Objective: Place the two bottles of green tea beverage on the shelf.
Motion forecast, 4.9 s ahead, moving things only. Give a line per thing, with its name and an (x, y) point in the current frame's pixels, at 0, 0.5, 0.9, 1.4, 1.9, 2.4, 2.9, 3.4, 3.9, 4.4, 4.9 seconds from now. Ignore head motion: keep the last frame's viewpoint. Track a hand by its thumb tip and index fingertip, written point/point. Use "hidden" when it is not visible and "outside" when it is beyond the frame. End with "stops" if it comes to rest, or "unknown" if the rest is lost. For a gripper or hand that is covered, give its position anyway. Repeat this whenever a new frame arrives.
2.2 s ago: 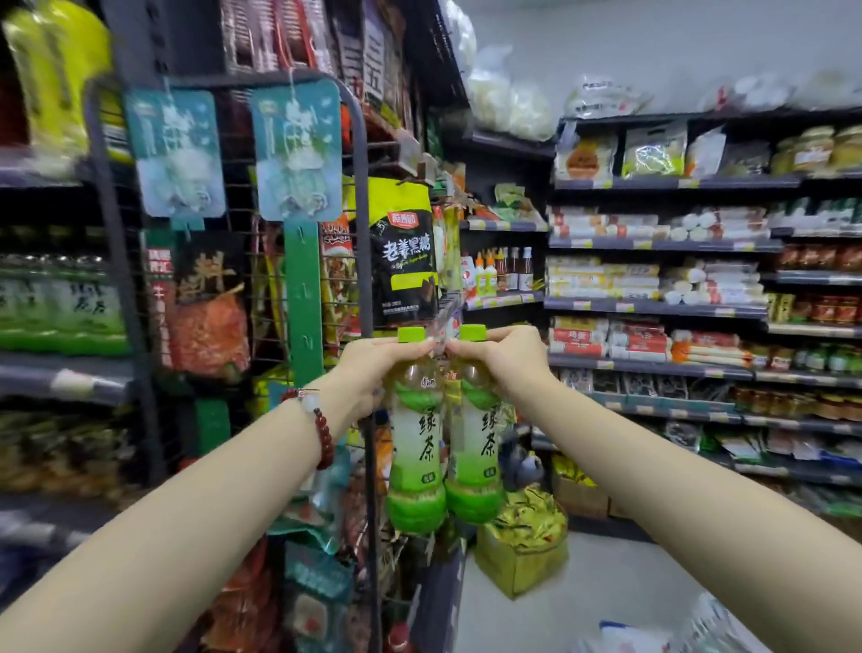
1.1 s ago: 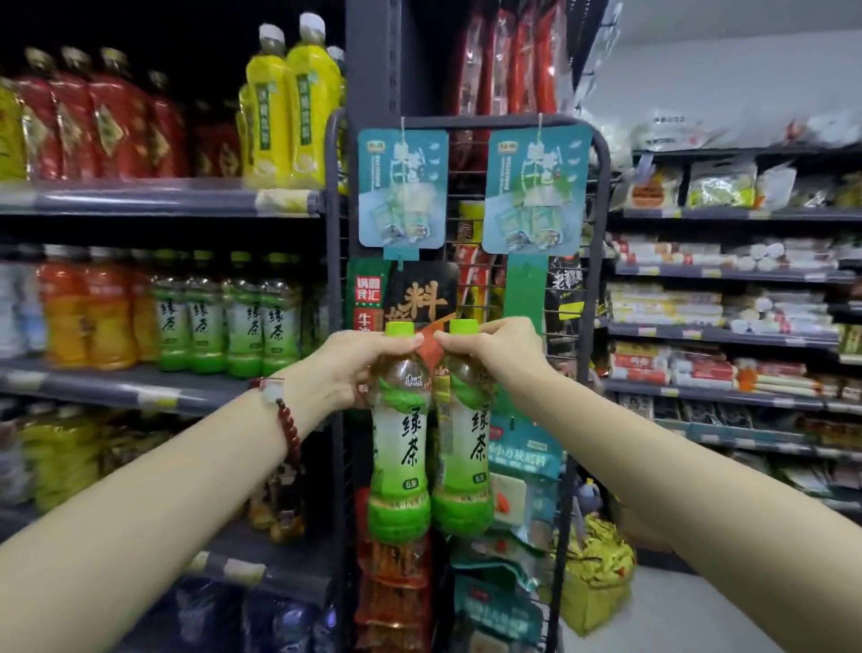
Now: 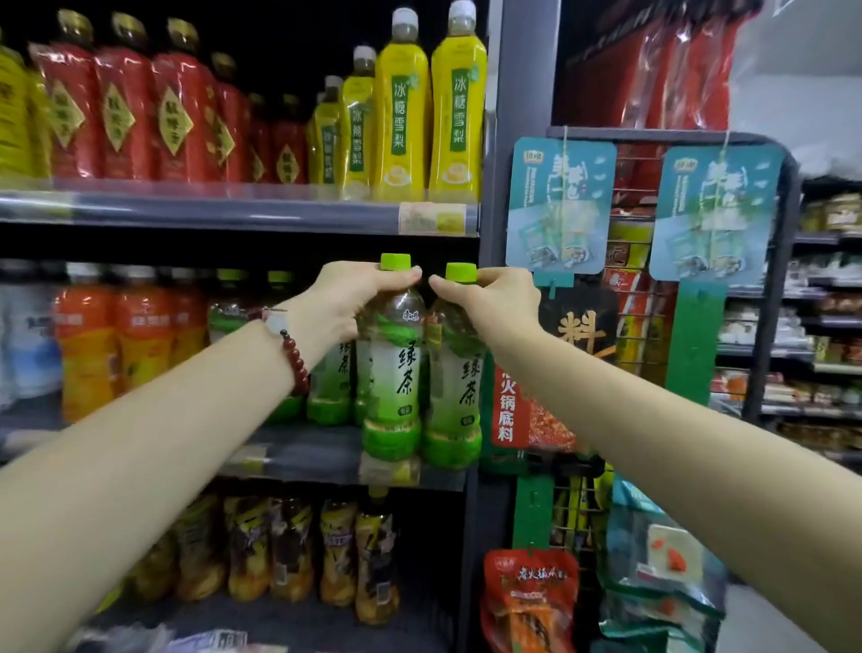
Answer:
green tea bottle: (393, 358) (371, 348) (376, 354) (385, 355) (391, 351) (399, 356) (396, 357) (389, 357) (397, 357) stops
green tea bottle: (455, 368) (423, 356) (417, 360) (425, 361) (436, 355) (440, 357) (438, 357) (433, 357) (444, 357) stops
left hand: (427, 278)/(417, 279) (398, 279)/(393, 275) (387, 288)/(393, 277) (398, 370)/(381, 309) (400, 374)/(383, 337) (410, 377)/(380, 349) (403, 379)/(372, 349) (391, 380)/(364, 349) (399, 378)/(384, 358) (398, 377)/(378, 363) (386, 384)/(374, 393)
right hand: (427, 274)/(447, 300) (402, 273)/(419, 290) (416, 293)/(414, 303) (398, 347)/(454, 283) (410, 374)/(446, 361) (426, 377)/(459, 353) (420, 373)/(444, 371) (416, 373)/(443, 366) (431, 388)/(473, 354) (432, 396)/(471, 354) (432, 393)/(451, 380)

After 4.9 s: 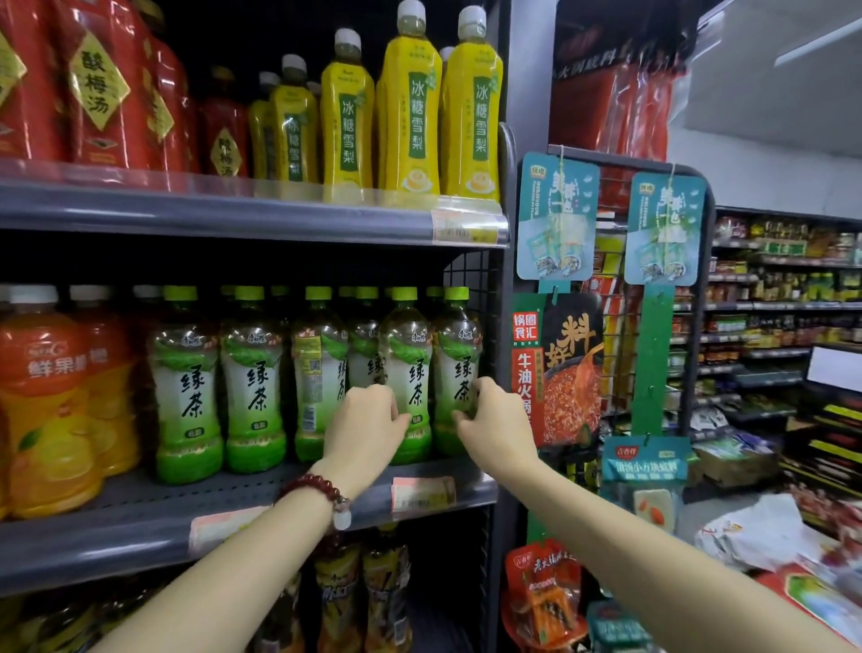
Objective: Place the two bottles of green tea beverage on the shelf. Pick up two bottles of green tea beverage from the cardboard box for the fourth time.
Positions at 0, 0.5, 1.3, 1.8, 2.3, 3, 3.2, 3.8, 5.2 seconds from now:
left hand: (408, 406)/(393, 417) (549, 421)/(537, 419) (811, 492)/(793, 491) (809, 507)/(801, 514) (796, 545)/(785, 548) outside outside outside outside
right hand: (457, 409)/(470, 392) (594, 447)/(595, 450) (848, 515)/(848, 518) (832, 525)/(830, 530) (810, 554)/(813, 558) outside outside outside outside

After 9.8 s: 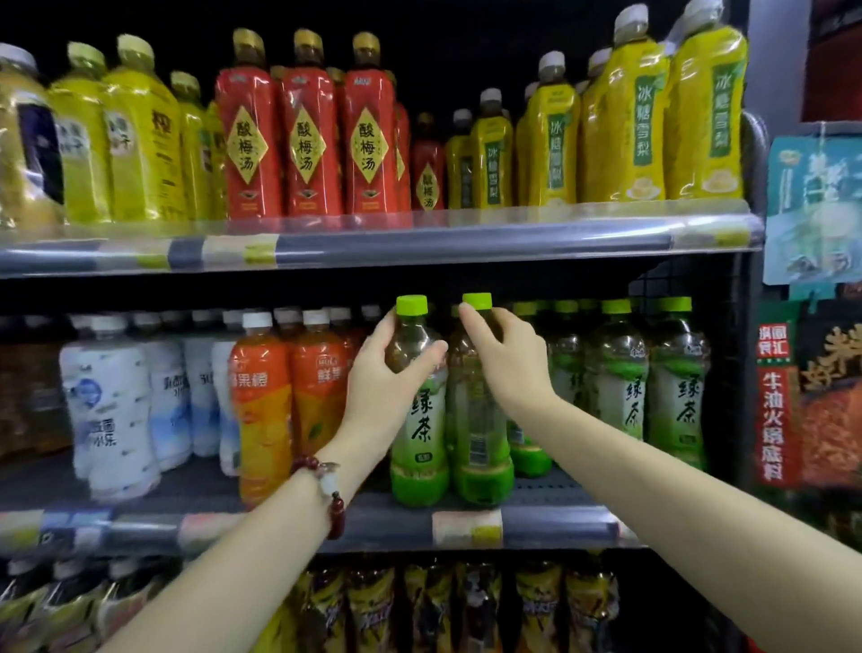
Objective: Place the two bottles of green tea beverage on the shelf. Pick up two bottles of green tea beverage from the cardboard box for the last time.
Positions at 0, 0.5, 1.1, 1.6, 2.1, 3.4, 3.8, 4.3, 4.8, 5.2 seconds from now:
green tea bottle: (418, 403) (418, 402) (414, 395) (385, 402) (387, 401) hidden hidden hidden hidden hidden
green tea bottle: (480, 401) (477, 399) (473, 399) (441, 400) (442, 399) hidden hidden hidden hidden hidden
left hand: (449, 345)/(415, 304) (435, 439)/(414, 387) (429, 422)/(415, 383) (401, 428)/(380, 394) (400, 427)/(378, 406) outside outside outside outside outside
right hand: (465, 303)/(477, 308) (460, 419)/(491, 388) (460, 424)/(471, 403) (425, 420)/(445, 402) (429, 426)/(464, 401) outside outside outside outside outside

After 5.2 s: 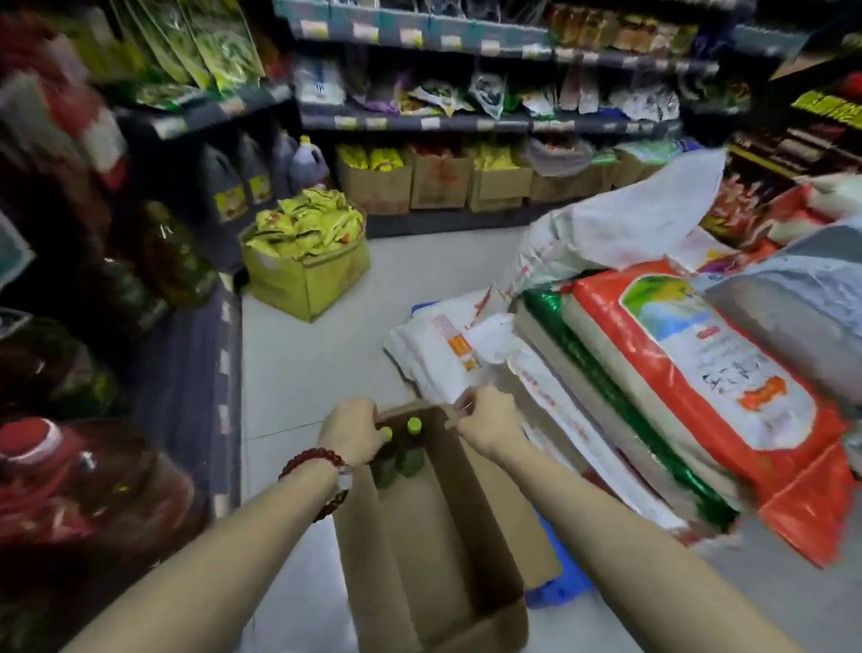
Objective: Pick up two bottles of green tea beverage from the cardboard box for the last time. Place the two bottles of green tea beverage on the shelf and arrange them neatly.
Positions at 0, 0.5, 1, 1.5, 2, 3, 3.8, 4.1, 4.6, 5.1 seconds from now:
green tea bottle: (385, 458) (385, 458) (388, 452) (393, 451) (405, 448) hidden hidden hidden hidden hidden
green tea bottle: (412, 448) (412, 448) (413, 448) (416, 450) (430, 446) hidden hidden hidden hidden hidden
left hand: (385, 426)/(374, 420) (393, 446)/(383, 433) (394, 439)/(382, 424) (401, 437)/(388, 428) (417, 431)/(407, 418) unknown
right hand: (453, 425)/(454, 415) (417, 444)/(422, 436) (406, 434)/(412, 422) (408, 435)/(410, 426) (423, 431)/(425, 420) unknown

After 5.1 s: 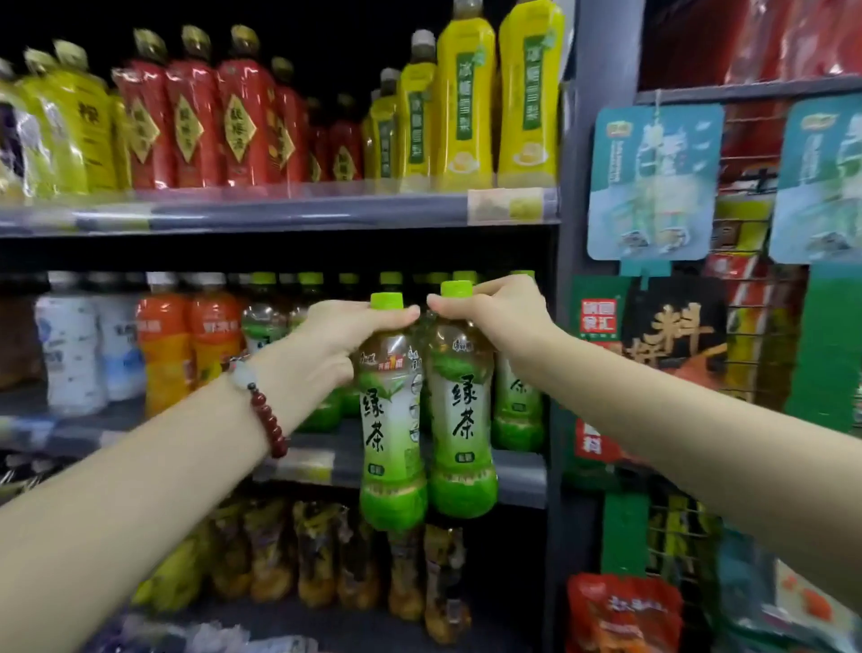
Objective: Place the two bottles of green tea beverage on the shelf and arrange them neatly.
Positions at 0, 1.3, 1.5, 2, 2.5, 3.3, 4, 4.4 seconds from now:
green tea bottle: (391, 413) (335, 354) (342, 351) (352, 356) (352, 354) (348, 353) (335, 349) (335, 349)
green tea bottle: (461, 400) (383, 352) (388, 350) (392, 354) (396, 354) (396, 353) (387, 355) (387, 355)
left hand: (427, 318)/(409, 316) (351, 398)/(351, 359) (361, 387)/(350, 362) (372, 392)/(342, 361) (370, 390)/(331, 359) (368, 394)/(336, 386) (316, 397)/(323, 387) (244, 382)/(246, 367)
right hand: (427, 299)/(452, 322) (362, 385)/(394, 358) (370, 381)/(398, 356) (379, 388)/(413, 370) (379, 391)/(419, 364) (386, 393)/(414, 387) (387, 407)/(387, 411) (286, 390)/(308, 388)

